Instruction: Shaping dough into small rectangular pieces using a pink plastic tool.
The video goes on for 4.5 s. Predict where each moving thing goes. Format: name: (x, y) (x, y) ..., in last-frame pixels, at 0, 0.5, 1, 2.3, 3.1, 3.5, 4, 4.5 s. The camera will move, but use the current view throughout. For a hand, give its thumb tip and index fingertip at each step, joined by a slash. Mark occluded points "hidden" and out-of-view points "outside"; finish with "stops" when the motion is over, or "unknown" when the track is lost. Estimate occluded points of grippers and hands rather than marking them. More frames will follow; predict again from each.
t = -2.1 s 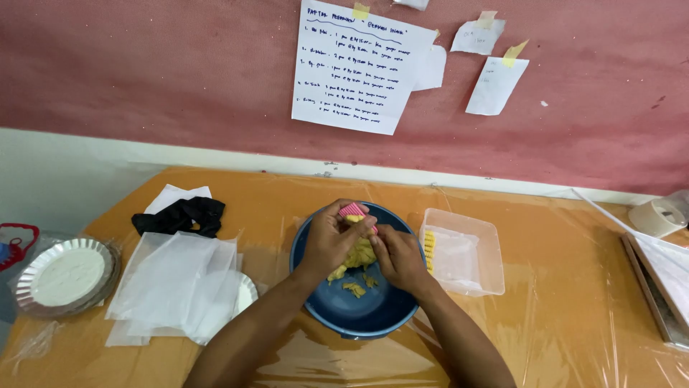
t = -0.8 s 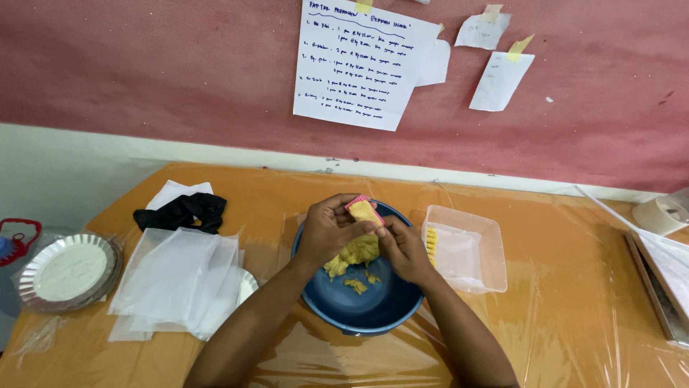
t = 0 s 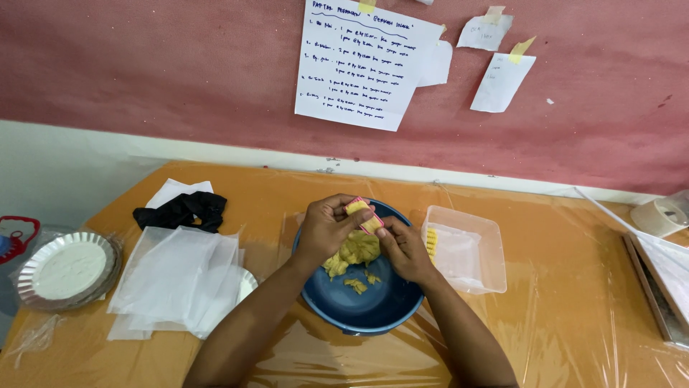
pink plastic shaping tool: (367, 217) (369, 217) (357, 208) (360, 208) (360, 207) (363, 206) (377, 225) (381, 233)
small yellow dough piece: (364, 214) (364, 214) (352, 203) (354, 201) (354, 200) (358, 198) (382, 223) (384, 234)
left hand: (373, 212)/(370, 201) (376, 215)/(370, 200) (361, 200)/(354, 185) (371, 211)/(373, 216) (374, 212)/(373, 216) (372, 211)/(375, 216) (372, 243)/(376, 234) (384, 245)/(379, 242)
right hand: (381, 228)/(370, 233) (382, 227)/(371, 231) (379, 228)/(370, 239) (381, 226)/(373, 241) (380, 225)/(372, 240) (374, 227)/(371, 245) (383, 230)/(392, 203) (386, 223)/(398, 227)

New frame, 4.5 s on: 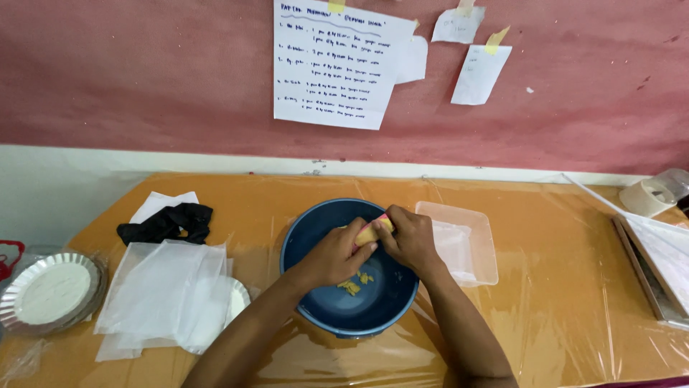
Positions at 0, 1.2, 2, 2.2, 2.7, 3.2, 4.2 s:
pink plastic shaping tool: (369, 232) (369, 231) (350, 209) (348, 207) (363, 223) (364, 228) (374, 231)
small yellow dough piece: (372, 232) (372, 231) (354, 205) (351, 202) (367, 220) (367, 226) (378, 230)
left hand: (372, 243)/(367, 240) (376, 243)/(368, 238) (361, 225)/(352, 215) (356, 221)/(349, 211) (363, 236)/(363, 225) (367, 241)/(368, 231) (371, 242)/(373, 233)
right hand: (374, 221)/(387, 224) (390, 207)/(391, 231) (366, 217)/(371, 215) (357, 238)/(365, 238) (378, 217)/(379, 225) (376, 212)/(381, 237) (375, 233)/(375, 234)

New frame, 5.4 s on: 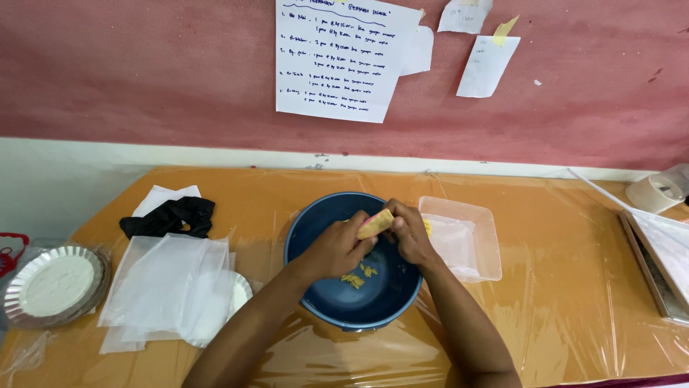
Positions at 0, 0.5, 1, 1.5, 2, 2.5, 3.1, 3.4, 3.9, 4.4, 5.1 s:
left hand: (374, 237)/(372, 231) (363, 241)/(360, 234) (365, 247)/(360, 244) (366, 248)/(362, 245) (372, 248)/(369, 245) (365, 241)/(362, 238) (367, 238)/(361, 236) (374, 238)/(368, 239) stops
right hand: (396, 215)/(384, 227) (368, 221)/(363, 207) (368, 234)/(368, 219) (371, 238)/(368, 214) (375, 233)/(367, 216) (395, 220)/(370, 212) (378, 209)/(378, 232) (390, 213)/(375, 235) (378, 211)/(378, 237) (384, 209)/(379, 234) (383, 210)/(390, 220)

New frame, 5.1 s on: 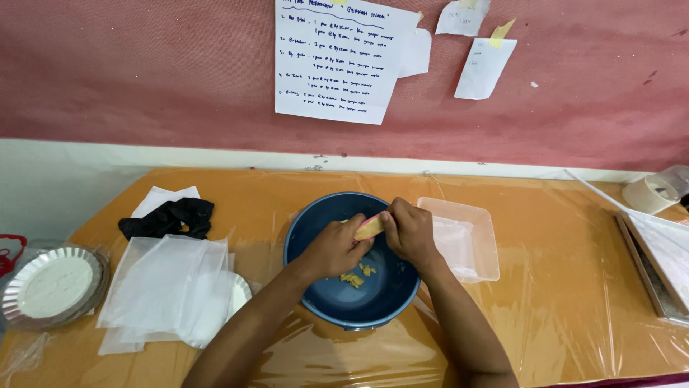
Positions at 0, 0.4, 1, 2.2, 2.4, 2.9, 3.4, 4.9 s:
pink plastic shaping tool: (368, 226) (368, 226) (369, 223) (343, 200) (345, 199) (348, 197) (344, 195) (340, 194)
small yellow dough piece: (370, 228) (369, 228) (371, 224) (347, 189) (348, 190) (350, 191) (346, 190) (341, 189)
left hand: (369, 237)/(366, 235) (366, 234)/(366, 229) (366, 235)/(363, 231) (341, 210)/(354, 192) (341, 210)/(357, 193) (347, 200)/(357, 210) (346, 199)/(352, 212) (335, 191)/(350, 208)
right hand: (382, 210)/(389, 220) (379, 212)/(393, 221) (386, 208)/(393, 224) (371, 219)/(383, 244) (379, 223)/(373, 236) (369, 223)/(381, 242) (370, 227)/(372, 239) (370, 237)/(364, 240)

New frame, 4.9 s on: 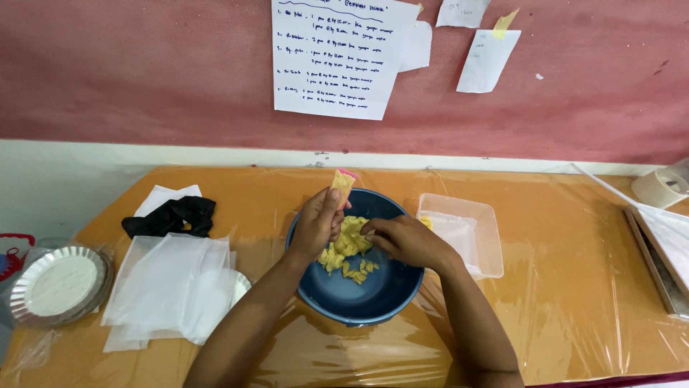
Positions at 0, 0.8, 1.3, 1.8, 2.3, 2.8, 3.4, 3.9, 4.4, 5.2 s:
pink plastic shaping tool: (340, 192) (376, 220) (374, 221) (372, 224) (373, 226) (369, 229) (371, 231) (383, 210) (379, 200) (382, 205)
small yellow dough piece: (341, 188) (381, 218) (380, 219) (378, 222) (377, 224) (373, 227) (377, 228) (391, 205) (387, 195) (391, 200)
left hand: (335, 190)/(351, 206) (367, 235)/(368, 237) (367, 234)/(370, 239) (369, 233)/(369, 240) (371, 236)/(369, 244) (372, 238)/(370, 242) (371, 248)/(375, 241) (363, 225)/(371, 228) (352, 222)/(368, 218) (356, 221)/(372, 221)
right hand: (371, 236)/(366, 238) (374, 214)/(379, 222) (372, 216)/(375, 226) (378, 219)/(375, 227) (377, 233)/(374, 229) (388, 213)/(381, 230) (391, 206)/(378, 229) (413, 183)/(396, 201) (374, 209)/(410, 174) (366, 215)/(404, 172)

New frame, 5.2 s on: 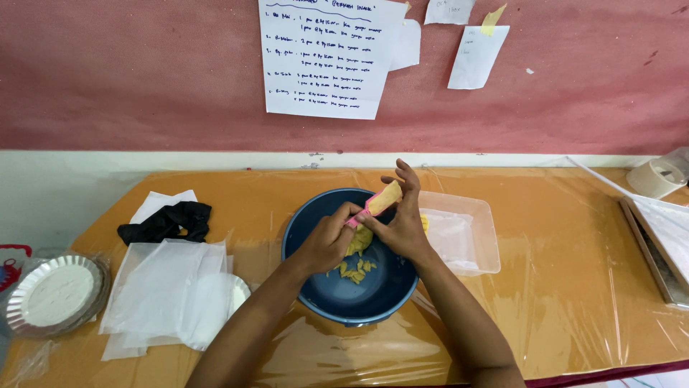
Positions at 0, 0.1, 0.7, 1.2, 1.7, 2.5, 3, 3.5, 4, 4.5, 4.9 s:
pink plastic shaping tool: (376, 204) (375, 201) (374, 202) (376, 204) (376, 204) (382, 219) (381, 217) (378, 217) (376, 213) (374, 208) (372, 206)
small yellow dough piece: (384, 198) (383, 196) (386, 195) (386, 199) (392, 195) (398, 214) (402, 210) (401, 206) (399, 204) (397, 196) (396, 194)
right hand: (360, 214)/(396, 170) (365, 208)/(398, 170) (372, 203)/(400, 169) (361, 210)/(399, 168) (375, 200)/(405, 169) (374, 234)/(392, 170) (385, 224)/(400, 167) (402, 218)/(409, 169) (406, 208)/(407, 204) (401, 201)/(397, 195) (391, 198)/(400, 190)

